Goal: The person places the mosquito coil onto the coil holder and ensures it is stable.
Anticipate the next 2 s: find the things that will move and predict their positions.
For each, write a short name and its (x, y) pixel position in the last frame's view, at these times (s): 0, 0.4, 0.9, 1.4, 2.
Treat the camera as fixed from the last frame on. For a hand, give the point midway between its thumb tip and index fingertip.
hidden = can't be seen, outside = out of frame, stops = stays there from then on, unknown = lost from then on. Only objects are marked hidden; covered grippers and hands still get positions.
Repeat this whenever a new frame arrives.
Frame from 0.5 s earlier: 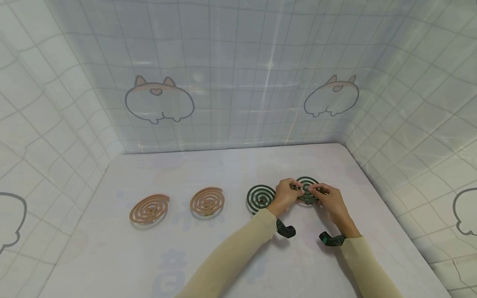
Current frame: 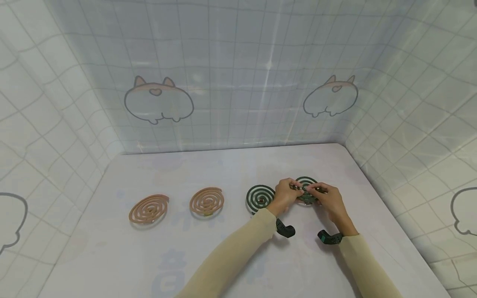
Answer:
left hand: (298, 190) (298, 191) (298, 191) (297, 190) (289, 176)

